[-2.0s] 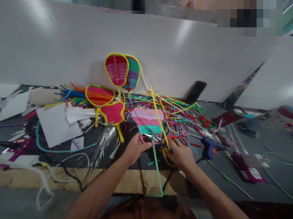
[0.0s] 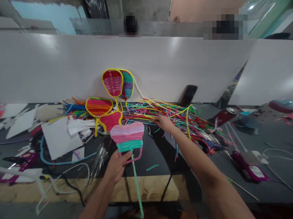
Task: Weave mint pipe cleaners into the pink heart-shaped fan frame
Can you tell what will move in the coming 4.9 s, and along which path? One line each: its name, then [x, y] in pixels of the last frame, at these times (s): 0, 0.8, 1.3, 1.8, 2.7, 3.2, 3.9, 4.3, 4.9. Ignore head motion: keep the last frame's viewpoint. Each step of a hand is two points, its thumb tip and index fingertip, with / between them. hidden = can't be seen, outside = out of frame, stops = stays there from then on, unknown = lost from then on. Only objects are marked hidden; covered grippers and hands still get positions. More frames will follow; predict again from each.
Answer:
pink heart-shaped fan with mint handle: [128, 139] [141, 146] [141, 146] [141, 146] [141, 145] [139, 143] stops
long mint pipe cleaner: hidden [171, 106] [182, 159] [164, 160] [160, 156] [151, 154] [148, 155] [150, 154] [148, 153]
left hand: [133, 151]/[130, 149] [130, 160]/[132, 156] [133, 160]/[136, 159] [135, 159]/[136, 159] [130, 156]/[133, 157] [121, 152]/[125, 150] [128, 153]/[124, 145] [130, 156]/[131, 158] [129, 158]/[135, 155]
right hand: [157, 120]/[155, 121] [173, 103]/[171, 101] [159, 157]/[158, 158] [148, 157]/[149, 158] [153, 156]/[153, 158] [153, 155]/[151, 152] [147, 152]/[147, 152] [148, 152]/[147, 150] [149, 152]/[145, 148]

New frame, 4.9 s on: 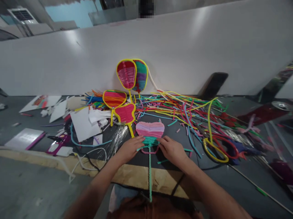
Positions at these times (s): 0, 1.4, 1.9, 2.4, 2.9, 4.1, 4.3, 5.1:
long mint pipe cleaner: [159, 145] [157, 145] [154, 144] [154, 144] [156, 146] [156, 145] [156, 145] [151, 142]
left hand: [140, 148]/[146, 146] [145, 149]/[149, 147] [146, 150]/[149, 147] [145, 151]/[149, 148] [146, 147]/[149, 146] [143, 141]/[145, 142] stops
right hand: [160, 144]/[157, 140] [157, 141]/[153, 137] [160, 138]/[155, 136] [156, 135]/[156, 137] [162, 148]/[162, 148] [168, 146]/[167, 144] [172, 141]/[173, 140] [156, 141]/[153, 140]

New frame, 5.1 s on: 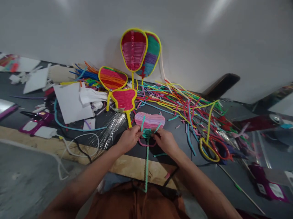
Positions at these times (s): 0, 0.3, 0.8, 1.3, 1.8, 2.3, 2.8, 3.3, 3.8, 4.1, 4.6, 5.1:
pink heart-shaped fan with mint handle: [149, 126] [149, 126] [149, 124] [150, 124] [150, 124] [150, 124] [150, 124] [150, 125] [150, 125] [150, 124] [153, 117] [158, 107]
long mint pipe cleaner: [148, 134] [149, 132] [150, 129] [150, 126] [150, 127] [148, 131] [148, 131] [147, 134] [147, 133] [147, 133] [148, 126] [148, 117]
left hand: [141, 132]/[140, 134] [143, 136]/[143, 137] [144, 132]/[148, 130] [146, 130]/[147, 129] [149, 129]/[146, 133] [146, 128]/[144, 132] [146, 128]/[144, 131] [140, 131]/[138, 133] [141, 130]/[138, 129] [142, 129]/[141, 129] [148, 122]/[141, 122] [153, 117]/[143, 116]
right hand: [153, 134]/[151, 132] [154, 133]/[151, 130] [154, 132]/[151, 132] [153, 131]/[150, 129] [153, 131]/[151, 127] [160, 133]/[159, 135] [154, 134]/[150, 133] [155, 137]/[153, 139] [158, 136]/[153, 136] [159, 137]/[154, 135] [161, 130]/[157, 130] [167, 125]/[167, 120]

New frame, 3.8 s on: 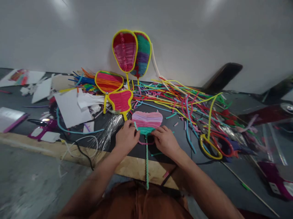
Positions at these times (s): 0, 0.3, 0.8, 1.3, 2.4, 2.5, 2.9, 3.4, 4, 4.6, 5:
pink heart-shaped fan with mint handle: [147, 124] [147, 124] [148, 117] [151, 106] [149, 109] [146, 108] [140, 106] [147, 110] stops
long mint pipe cleaner: [144, 133] [145, 133] [143, 126] [141, 117] [140, 118] [140, 118] [137, 116] [142, 123] stops
left hand: [138, 130]/[136, 129] [139, 129]/[138, 129] [142, 122]/[136, 123] [145, 117]/[136, 116] [148, 120]/[147, 120] [146, 118]/[145, 119] [142, 116]/[141, 117] [150, 123]/[149, 123] [150, 123]/[150, 122] stops
right hand: [156, 136]/[150, 135] [157, 136]/[151, 135] [158, 129]/[154, 130] [161, 124]/[162, 119] [166, 122]/[163, 118] [170, 122]/[168, 117] [172, 119]/[170, 119] [160, 124]/[159, 125] [161, 127]/[158, 127] [162, 124]/[162, 122] [161, 125]/[158, 125]

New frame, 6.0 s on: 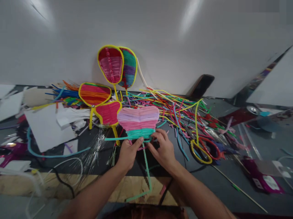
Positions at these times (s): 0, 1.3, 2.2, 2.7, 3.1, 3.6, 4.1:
pink heart-shaped fan with mint handle: [139, 123] [153, 124] [153, 123] [156, 123] [154, 124] stops
long mint pipe cleaner: [134, 138] [144, 139] [150, 139] stops
left hand: [143, 137]/[143, 134] [141, 137]/[138, 136] [139, 136]/[138, 133] [139, 135]/[141, 135] [142, 138]/[141, 140] [141, 139]/[142, 136] [141, 137]/[141, 135]

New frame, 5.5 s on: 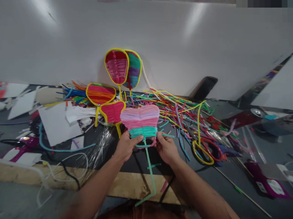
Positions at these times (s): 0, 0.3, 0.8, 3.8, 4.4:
pink heart-shaped fan with mint handle: [141, 122] [143, 124] [144, 125] [167, 127] [174, 128]
long mint pipe cleaner: [149, 136] [150, 136] [150, 137] [172, 139] [178, 140]
right hand: [158, 133]/[156, 136] [157, 134]/[156, 138] [155, 135]/[154, 137] [176, 134]/[180, 139] [184, 138]/[184, 140]

